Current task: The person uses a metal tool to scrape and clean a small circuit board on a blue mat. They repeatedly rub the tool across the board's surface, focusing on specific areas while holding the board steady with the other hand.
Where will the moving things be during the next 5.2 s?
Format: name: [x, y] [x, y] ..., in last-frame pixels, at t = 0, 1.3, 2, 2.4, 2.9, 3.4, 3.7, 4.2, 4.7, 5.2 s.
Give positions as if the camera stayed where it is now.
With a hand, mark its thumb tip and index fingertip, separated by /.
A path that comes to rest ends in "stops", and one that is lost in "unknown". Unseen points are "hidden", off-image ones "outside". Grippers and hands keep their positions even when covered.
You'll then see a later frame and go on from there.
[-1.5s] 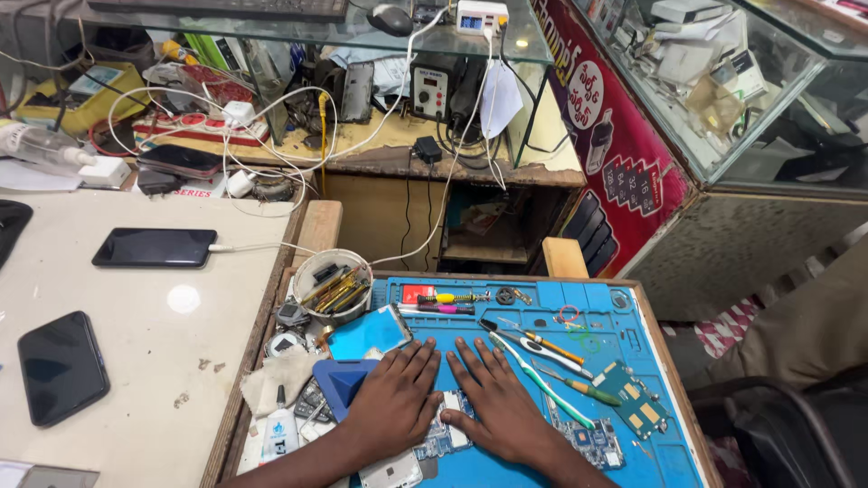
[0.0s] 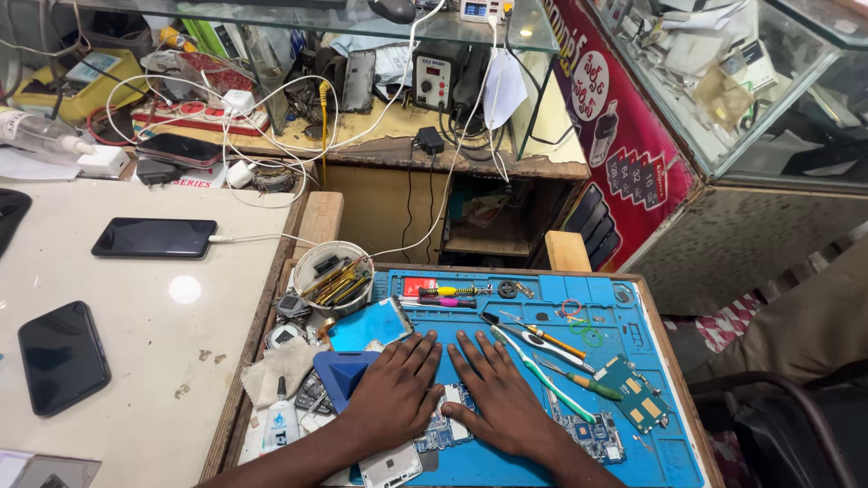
white toothbrush with dark bristles: [544, 344] [544, 344] [544, 344] [544, 344] [544, 344] [532, 348] [529, 354] [531, 354] [512, 369] [502, 383]
small blue circuit board with silver shields: [443, 424] [443, 424] [443, 424] [443, 424] [443, 424] [443, 424] [443, 424] [443, 424] [443, 424] [459, 407]
left hand: [439, 389]/[434, 346] [438, 389]/[434, 346] [439, 388]/[434, 345] [438, 389]/[434, 347] [439, 391]/[434, 348] [424, 368]/[436, 328] [389, 337]/[394, 312] [380, 376]/[368, 339] [384, 364]/[401, 330] [367, 415]/[404, 351]
right hand: [444, 408]/[454, 346] [444, 408]/[453, 346] [444, 409]/[454, 348] [449, 404]/[457, 348] [496, 351]/[504, 325] [516, 350]/[519, 322] [514, 354]/[515, 327] [511, 356]/[513, 343] [488, 376]/[475, 349] [460, 449]/[466, 376]

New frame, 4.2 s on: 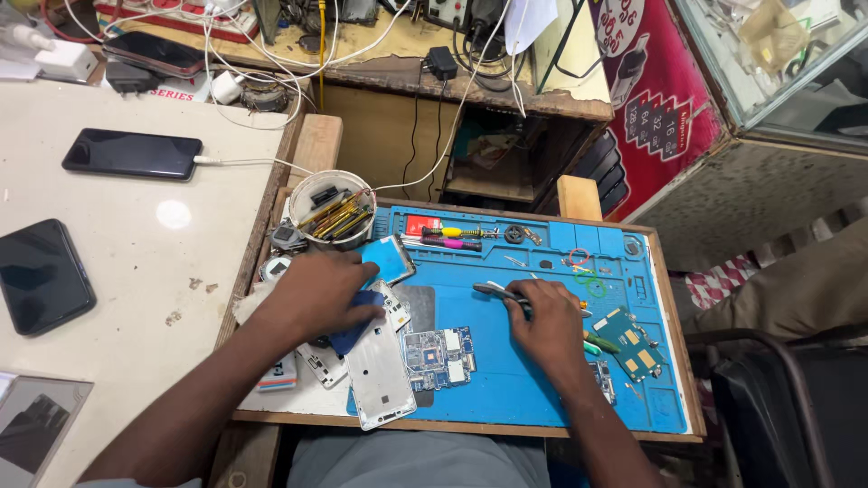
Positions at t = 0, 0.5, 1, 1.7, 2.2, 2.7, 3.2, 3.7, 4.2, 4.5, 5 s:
white toothbrush with dark bristles: [529, 302] [511, 315] [499, 328] [520, 310] [523, 310] [501, 322] [505, 322] [504, 326] [505, 326] [505, 328] [504, 334]
small blue circuit board with silver shields: [439, 358] [439, 358] [456, 348] [459, 327] stops
left hand: [379, 314]/[368, 278] [384, 303]/[403, 271] [366, 351]/[405, 292] [437, 349]/[447, 300] [442, 352]/[436, 308] [441, 353]/[434, 309] [440, 356]/[435, 310] stops
right hand: [509, 303]/[512, 291] [487, 320]/[476, 294] [455, 387]/[464, 319] [489, 314]/[484, 300] [490, 322]/[483, 309] [481, 343]/[466, 328] [487, 341]/[466, 325] [487, 341]/[466, 326] [494, 345]/[469, 328] [494, 347]/[467, 328] [493, 353]/[465, 337]

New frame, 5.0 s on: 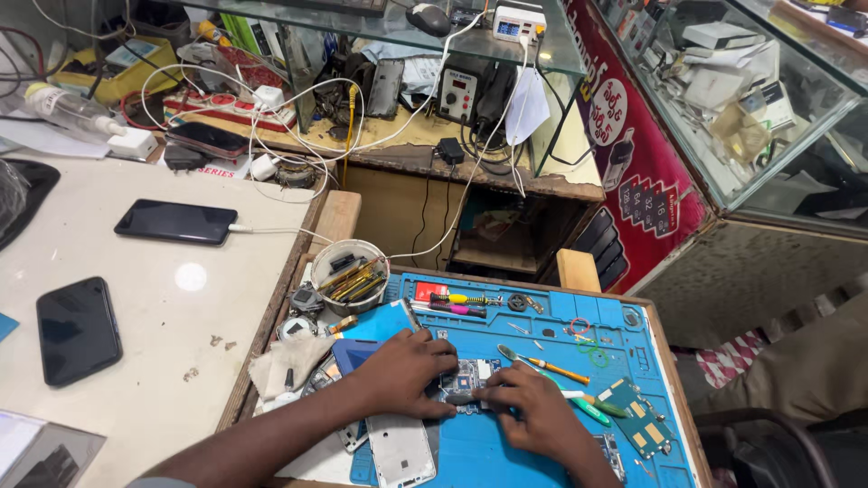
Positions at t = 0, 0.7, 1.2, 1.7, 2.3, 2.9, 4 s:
white toothbrush with dark bristles: [515, 396] [511, 401] [518, 400] [521, 396] [518, 400] [519, 399] [531, 383]
small blue circuit board with silver shields: [465, 385] [465, 383] [465, 385] [466, 390] [462, 394] [461, 396] [463, 403]
left hand: [447, 417]/[450, 370] [447, 417]/[448, 370] [447, 417]/[447, 372] [452, 425]/[453, 376] [443, 428]/[447, 381] [437, 428]/[448, 380] [436, 431]/[448, 390]
right hand: [505, 415]/[477, 397] [500, 418]/[474, 399] [504, 414]/[478, 399] [505, 411]/[483, 398] [503, 419]/[482, 403] [500, 417]/[486, 403] [510, 403]/[496, 391]

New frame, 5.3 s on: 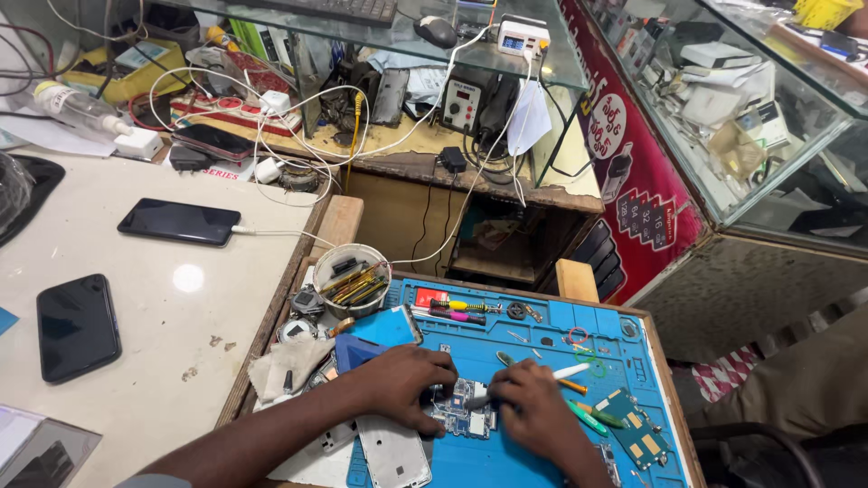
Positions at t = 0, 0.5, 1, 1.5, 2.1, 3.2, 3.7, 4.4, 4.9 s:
white toothbrush with dark bristles: [528, 385] [532, 384] [515, 386] [509, 384] [510, 389] [505, 401] [517, 402] [520, 404] [528, 381]
left hand: [432, 436]/[443, 393] [434, 437]/[443, 393] [436, 439]/[439, 402] [435, 441]/[474, 369] [435, 443]/[476, 367] [433, 441]/[466, 370] [434, 443]/[452, 376] stops
right hand: [507, 407]/[492, 394] [510, 407]/[494, 395] [497, 414]/[480, 397] [502, 411]/[476, 384] [501, 416]/[474, 383] [500, 428]/[457, 395] [512, 425]/[470, 406] [510, 425]/[482, 409] [521, 407]/[494, 391]

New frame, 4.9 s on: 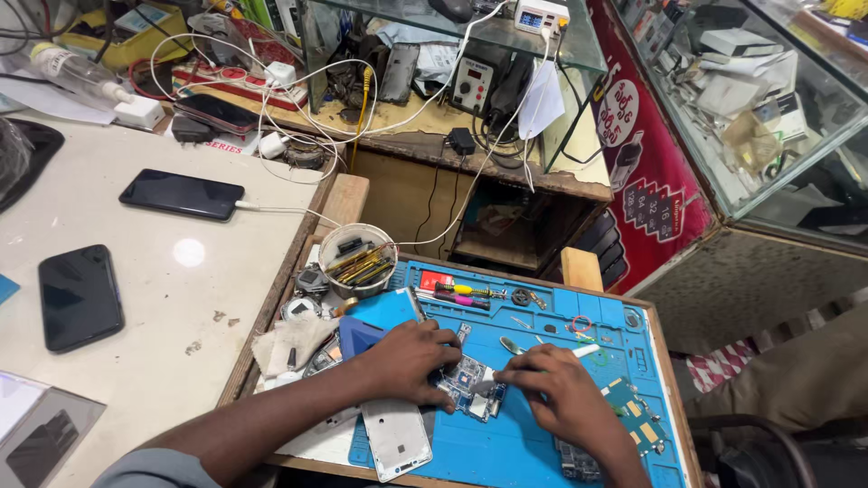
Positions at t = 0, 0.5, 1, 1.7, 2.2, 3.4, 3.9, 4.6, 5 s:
white toothbrush with dark bristles: [534, 369] [515, 365] [517, 376] [517, 396] [520, 398] [521, 389] [531, 379] [531, 375] [526, 381]
small blue circuit board with silver shields: [471, 386] [468, 388] [469, 392] [458, 402] stops
left hand: [449, 415]/[452, 365] [439, 413]/[465, 359] [442, 421]/[473, 360] [425, 424]/[461, 384] [454, 444]/[480, 368] [448, 443]/[489, 348] [448, 442]/[485, 351] [450, 442]/[467, 369] [450, 441]/[465, 370]
right hand: [527, 395]/[500, 377] [515, 391]/[490, 378] [519, 400]/[490, 384] [513, 418]/[487, 405] [509, 417]/[479, 407] [503, 399]/[481, 375] [507, 389]/[493, 371] [516, 375]/[501, 347] [504, 379]/[494, 353]

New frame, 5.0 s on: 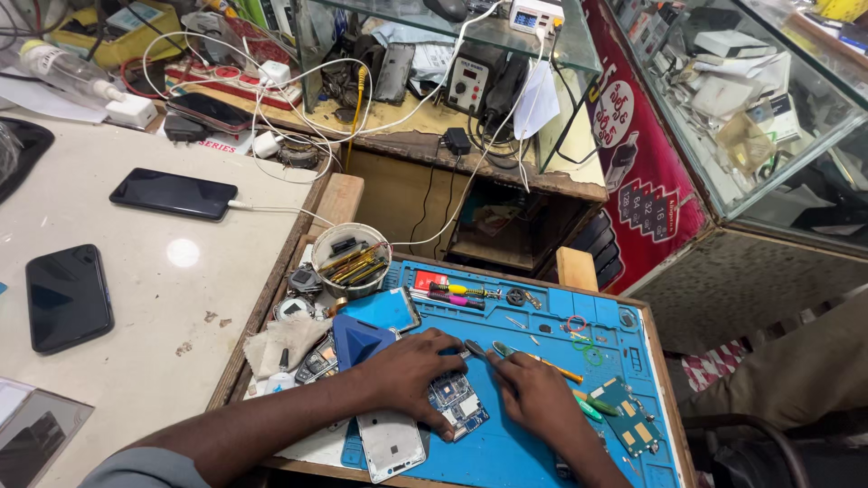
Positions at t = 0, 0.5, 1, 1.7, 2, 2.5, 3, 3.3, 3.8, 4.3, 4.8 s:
white toothbrush with dark bristles: [521, 381] [531, 375] [529, 378] [511, 400] [521, 403] [513, 391] [504, 407] [513, 411] [526, 401] stops
left hand: [445, 442]/[461, 371] [445, 441]/[459, 370] [432, 441]/[453, 367] [427, 435]/[458, 357] stops
right hand: [499, 380]/[489, 354] [509, 374]/[493, 337] [509, 385]/[495, 351] [499, 408]/[460, 374] [498, 424]/[454, 400] [490, 410]/[462, 396] [494, 426]/[463, 413] [503, 443]/[486, 434] [507, 423]/[493, 413] [508, 432]/[496, 421] [507, 423]/[496, 415]

